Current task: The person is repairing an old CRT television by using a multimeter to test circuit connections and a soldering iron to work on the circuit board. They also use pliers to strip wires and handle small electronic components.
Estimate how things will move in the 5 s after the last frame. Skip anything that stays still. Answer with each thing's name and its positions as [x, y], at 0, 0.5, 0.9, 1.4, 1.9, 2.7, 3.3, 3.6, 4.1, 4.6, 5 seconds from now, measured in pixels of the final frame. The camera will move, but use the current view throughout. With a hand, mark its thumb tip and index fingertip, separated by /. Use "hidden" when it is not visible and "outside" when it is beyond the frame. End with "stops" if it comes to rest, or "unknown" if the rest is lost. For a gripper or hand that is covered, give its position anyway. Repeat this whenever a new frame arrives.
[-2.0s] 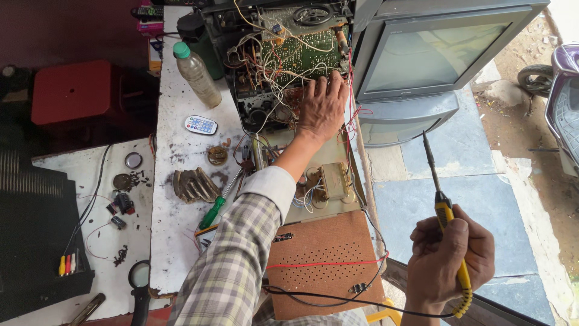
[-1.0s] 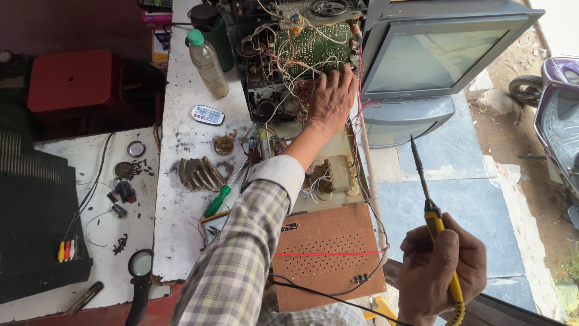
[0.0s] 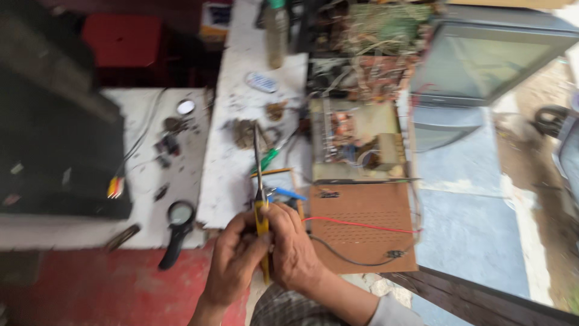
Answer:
yellow soldering iron: [261, 210] [217, 185] [221, 187] stops
yellow-edged analog multimeter: [276, 199] [276, 199] [276, 199] [276, 199] [276, 199] [276, 199] [276, 199] [275, 210] [273, 205] [329, 216] [444, 263]
blue-handled cutting pliers: [282, 195] [282, 195] [282, 195] [282, 195] [282, 195] [267, 202] [255, 226] [254, 240] [242, 232] [262, 215] [268, 210]
left hand: [269, 236]/[271, 225] [216, 197]/[208, 190] [223, 204]/[209, 193] [262, 219]/[255, 217] [289, 222]/[277, 216] [279, 204]/[252, 212] [243, 200]/[239, 207] [250, 222]/[241, 229] [240, 213]/[236, 210] [263, 203]/[248, 195] [273, 193]/[255, 178]
right hand: [260, 239]/[265, 205] [297, 258]/[294, 247] [304, 243]/[304, 233] [359, 219]/[361, 210] [429, 200]/[429, 196] [375, 235]/[374, 228] [347, 229]/[346, 224] [276, 227]/[291, 205] [249, 234]/[282, 177] [342, 227]/[326, 188] [445, 285]/[433, 229]

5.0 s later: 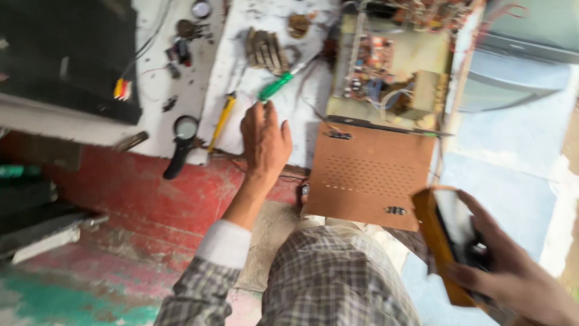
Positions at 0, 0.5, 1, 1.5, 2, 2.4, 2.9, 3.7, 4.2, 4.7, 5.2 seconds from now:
yellow-edged analog multimeter: [457, 246] [413, 180] [419, 176] [416, 181] stops
blue-handled cutting pliers: [281, 142] [294, 137] stops
black test probe with lead: hidden hidden hidden hidden [420, 266] [523, 218] [571, 206] [466, 163] [488, 187] [456, 194] [435, 172]
left hand: [287, 123]/[270, 102] [395, 172]/[388, 168] [402, 166]/[382, 157] [384, 201]/[386, 192] [416, 246]/[404, 240] [413, 232]/[403, 231] [411, 235]/[404, 229] [472, 160]/[484, 169] [494, 198]/[492, 194] [470, 195]/[470, 188] [449, 179]/[444, 179]
right hand: [448, 268]/[460, 207] [386, 208]/[453, 163] [429, 213]/[438, 204] [413, 240]/[417, 230] [417, 271]/[418, 268] [508, 219]/[507, 216] outside [444, 222]/[435, 214] [502, 197]/[500, 182] [483, 195]/[477, 195] [426, 214]/[425, 198]

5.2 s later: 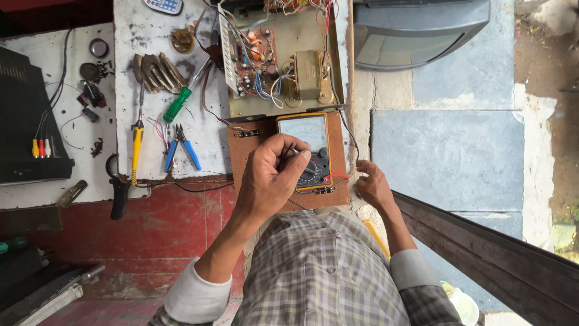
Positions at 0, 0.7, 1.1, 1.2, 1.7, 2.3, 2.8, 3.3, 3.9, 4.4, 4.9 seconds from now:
red test probe with lead: [364, 177] [392, 184] [437, 163] [464, 140] [466, 61] [422, 30] [403, 45] [407, 50] [411, 43] [418, 35] [408, 36]
black test probe with lead: [294, 152] [340, 179] [361, 180] [351, 173] [327, 155] [309, 78] [260, 266] [337, 200] [284, 27] [258, 25] [248, 10]
left hand: [307, 154]/[306, 155] [362, 190]/[363, 170] [383, 185]/[383, 187] [368, 179]/[365, 183] [348, 154]/[337, 144] [322, 78]/[316, 79] [272, 268]/[272, 269] [349, 192]/[340, 189] [296, 24]/[294, 28] [259, 24]/[256, 20] [257, 22]/[254, 10]
right hand: [363, 179]/[360, 163] [386, 195]/[385, 191] [428, 169]/[430, 161] [453, 149]/[457, 140] [470, 61]/[469, 50] [428, 30]/[422, 31] [410, 47]/[405, 47] [414, 51]/[411, 51] [420, 46]/[413, 48] [429, 39]/[418, 30] [416, 38]/[404, 32]

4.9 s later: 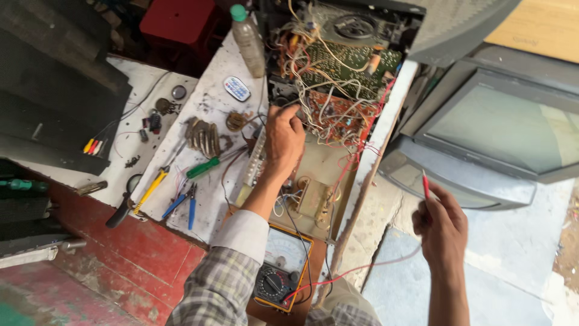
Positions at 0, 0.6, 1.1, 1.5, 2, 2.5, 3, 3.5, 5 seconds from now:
red test probe with lead: [426, 190] [365, 154] [361, 152] [361, 150] [360, 149] [361, 148] [361, 146] [361, 145] [367, 148]
right hand: [432, 198]/[425, 184] [367, 157]/[362, 152] [365, 154]/[363, 148] [363, 153]/[361, 147] [363, 153]/[362, 147] [365, 153]/[362, 147] [364, 150]/[362, 145] stops

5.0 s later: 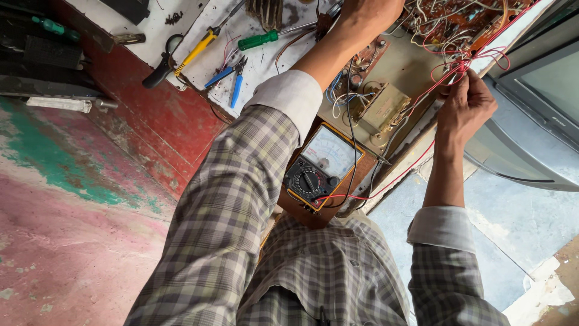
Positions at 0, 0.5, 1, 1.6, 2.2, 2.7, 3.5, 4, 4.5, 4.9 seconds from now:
yellow-edged analog multimeter: [321, 168] [321, 168] [321, 168] [321, 168] [321, 168] [321, 168] [306, 149] [316, 153] [304, 155] [307, 146]
red test probe with lead: [463, 71] [466, 64] [465, 65] [464, 66] [465, 64] [468, 83] [410, 254] [416, 283] [415, 235] hidden
black test probe with lead: hidden outside outside outside outside outside [420, 243] [415, 265] [412, 226] hidden
right hand: [465, 68]/[458, 64] [472, 67]/[466, 60] [468, 67]/[463, 61] [467, 64]/[464, 58] [468, 63]/[465, 58] [476, 83]/[470, 77] [386, 242]/[393, 234] [394, 278]/[400, 270] [403, 240]/[410, 239] [401, 211]/[414, 207]

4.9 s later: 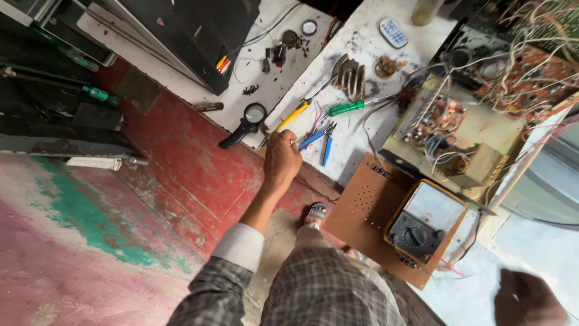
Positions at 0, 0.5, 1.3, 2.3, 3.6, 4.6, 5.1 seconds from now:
blue-handled cutting pliers: [322, 139] [315, 133] [352, 136] stops
small connector with thin pink wires: [317, 118] [317, 118] [317, 108] [307, 119] hidden [343, 118] [343, 118]
small green circuit module with black faceplate: hidden hidden hidden hidden [348, 125] [500, 227] [521, 245]
left hand: [296, 144]/[297, 139] [303, 142]/[304, 133] [308, 131]/[305, 123] [297, 131]/[299, 132] [344, 120]/[350, 109] [500, 239]/[514, 224] [514, 257]/[527, 240]
right hand: [498, 265]/[509, 260] [324, 135]/[318, 123] [320, 128]/[314, 113] [310, 140]/[308, 130] [412, 197]/[413, 185] [525, 258]/[526, 247] [533, 276]/[544, 266]

